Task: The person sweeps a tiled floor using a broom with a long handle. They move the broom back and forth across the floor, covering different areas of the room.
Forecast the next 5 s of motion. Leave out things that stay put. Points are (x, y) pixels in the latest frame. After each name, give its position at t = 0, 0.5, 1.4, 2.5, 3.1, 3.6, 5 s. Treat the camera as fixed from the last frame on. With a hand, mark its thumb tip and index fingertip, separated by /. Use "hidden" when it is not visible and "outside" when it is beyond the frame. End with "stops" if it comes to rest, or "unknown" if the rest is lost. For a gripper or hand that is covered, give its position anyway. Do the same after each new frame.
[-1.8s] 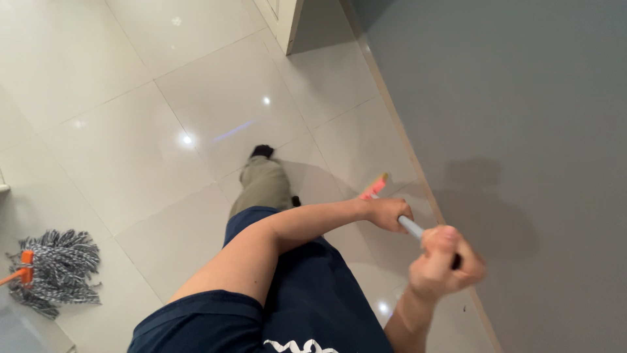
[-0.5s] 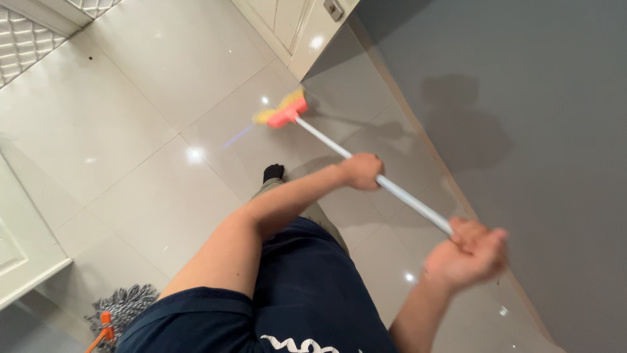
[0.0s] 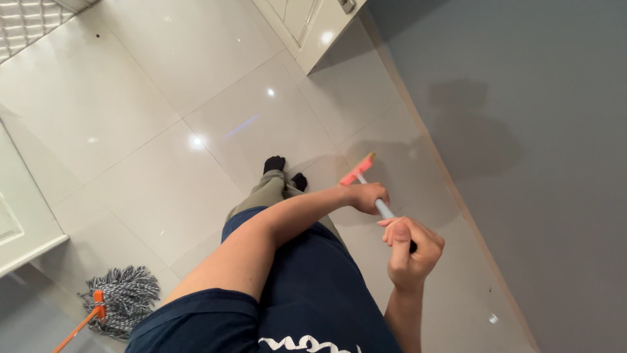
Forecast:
pink and yellow broom with a long gray handle: (380, 205) (303, 124) (336, 125) outside outside outside outside
left hand: (381, 213)/(377, 210) (323, 152)/(323, 154) (346, 147)/(342, 146) (233, 16)/(236, 17) (286, 59)/(283, 61) (210, 7)/(211, 9) (207, 32)/(209, 33)
right hand: (403, 221)/(391, 239) (401, 198)/(385, 215) (364, 95)/(356, 130) outside outside outside (216, 15)/(216, 41)

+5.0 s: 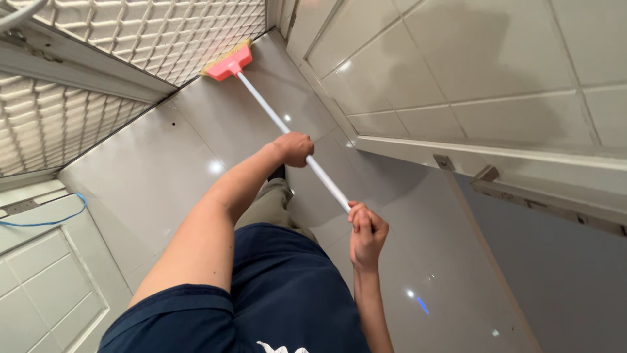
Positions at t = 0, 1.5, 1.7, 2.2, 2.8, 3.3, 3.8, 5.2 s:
pink and yellow broom with a long gray handle: (284, 128) (237, 172) (259, 209) (275, 270) (204, 169) (259, 273) (193, 188) (148, 258)
left hand: (303, 160)/(304, 159) (265, 195)/(267, 194) (298, 241)/(299, 237) (290, 270)/(287, 265) (242, 203)/(243, 203) (276, 277)/(274, 271) (228, 220)/(229, 221) (192, 267)/(191, 266)
right hand: (362, 211)/(362, 232) (312, 269)/(300, 290) (372, 342)/outside (263, 317)/(254, 320) (284, 281)/(269, 304) (239, 321)/(230, 328) (248, 298)/(239, 323) outside

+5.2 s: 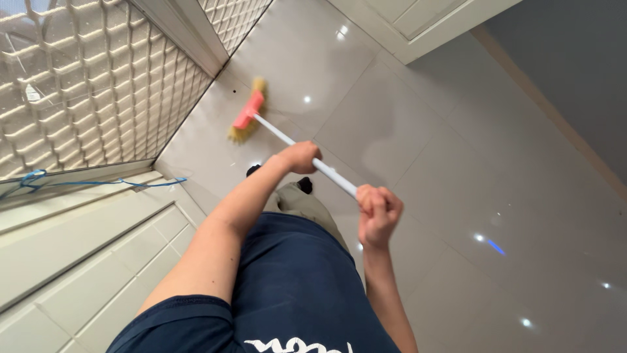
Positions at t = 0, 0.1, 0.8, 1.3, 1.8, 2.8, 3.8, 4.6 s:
pink and yellow broom with a long gray handle: (290, 142) (275, 138) (320, 177) (322, 200) (233, 156) (250, 174) (312, 260) (196, 207)
left hand: (315, 167)/(313, 168) (299, 164)/(298, 163) (360, 211)/(360, 210) (329, 207)/(323, 206) (268, 182)/(268, 182) (292, 198)/(289, 198) (336, 251)/(322, 248) (239, 220)/(240, 219)
right hand: (374, 190)/(377, 212) (353, 188)/(356, 210) (455, 263)/(440, 293) (354, 242)/(349, 262) (322, 210)/(324, 231) (332, 236)/(332, 243) (291, 305)/(295, 314) (270, 278)/(269, 298)

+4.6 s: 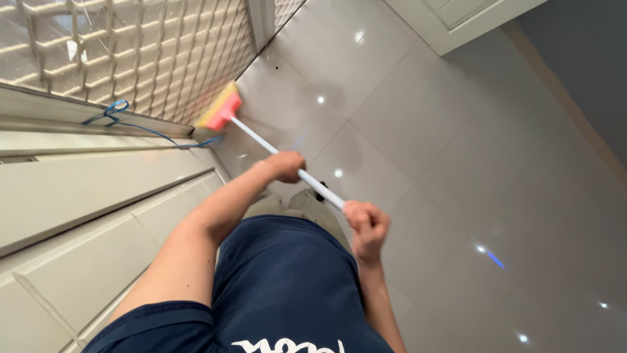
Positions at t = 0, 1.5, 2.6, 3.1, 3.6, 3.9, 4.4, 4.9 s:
pink and yellow broom with a long gray handle: (272, 150) (349, 75) (381, 8) (505, 60) (493, 6) outside outside outside
left hand: (298, 176)/(298, 177) (371, 119)/(370, 122) (390, 61)/(388, 64) (475, 103)/(466, 104) (460, 55)/(454, 55) (412, 18)/(409, 23) (476, 36)/(470, 40) (461, 19)/(456, 18)
right hand: (361, 207)/(360, 226) (478, 110)/(466, 128) (508, 27)/(497, 51) outside/(612, 29) outside outside outside outside

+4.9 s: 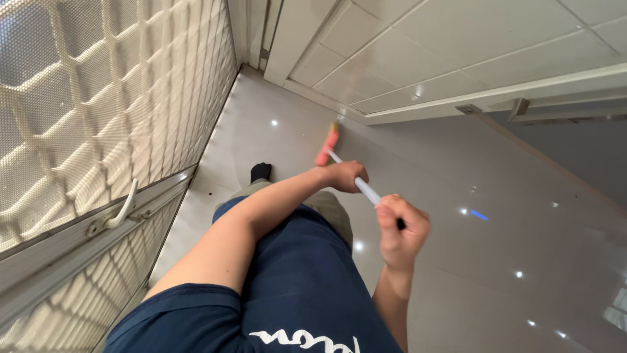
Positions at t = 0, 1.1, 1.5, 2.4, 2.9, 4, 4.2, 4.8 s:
pink and yellow broom with a long gray handle: (361, 183) (397, 190) (368, 163) (393, 207) (381, 223) (404, 314) (439, 294) (475, 254)
left hand: (361, 190)/(357, 188) (390, 199)/(386, 197) (362, 171)/(358, 170) (388, 220)/(376, 210) (366, 228)/(357, 217) (365, 300)/(367, 295) (397, 281)/(396, 274) (427, 277)/(426, 268)
right hand: (382, 205)/(385, 219) (456, 219)/(450, 238) (439, 191)/(436, 217) (405, 224)/(408, 245) (400, 243)/(393, 258) (446, 339)/(434, 341) outside/(471, 350) outside

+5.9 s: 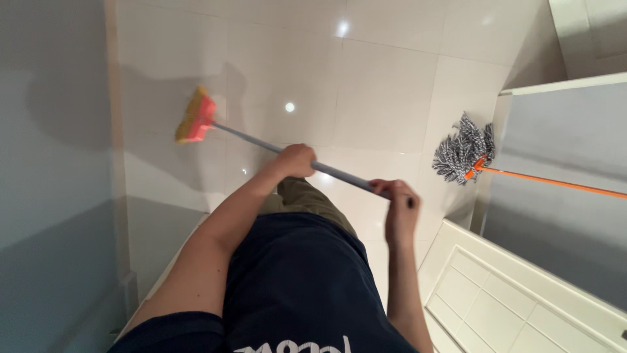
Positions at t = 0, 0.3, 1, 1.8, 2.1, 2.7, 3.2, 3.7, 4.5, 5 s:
pink and yellow broom with a long gray handle: (277, 150) (398, 156) (331, 101) (358, 87) (342, 75) (268, 44) (332, 35) (292, 27) outside outside
left hand: (310, 171)/(310, 169) (391, 165)/(377, 164) (327, 118)/(321, 121) (363, 117)/(372, 104) (344, 103)/(333, 101) (316, 88)/(311, 91) (353, 65)/(336, 64) (294, 56)/(290, 60) (382, 28)/(364, 22) (303, 28)/(304, 27)
right hand: (398, 181)/(380, 193) (472, 165)/(450, 189) (401, 87)/(383, 113) (343, 65)/(350, 81) (369, 63)/(371, 88) (423, 41)/(395, 74) (292, 14)/(307, 32) outside/(347, 20) outside outside

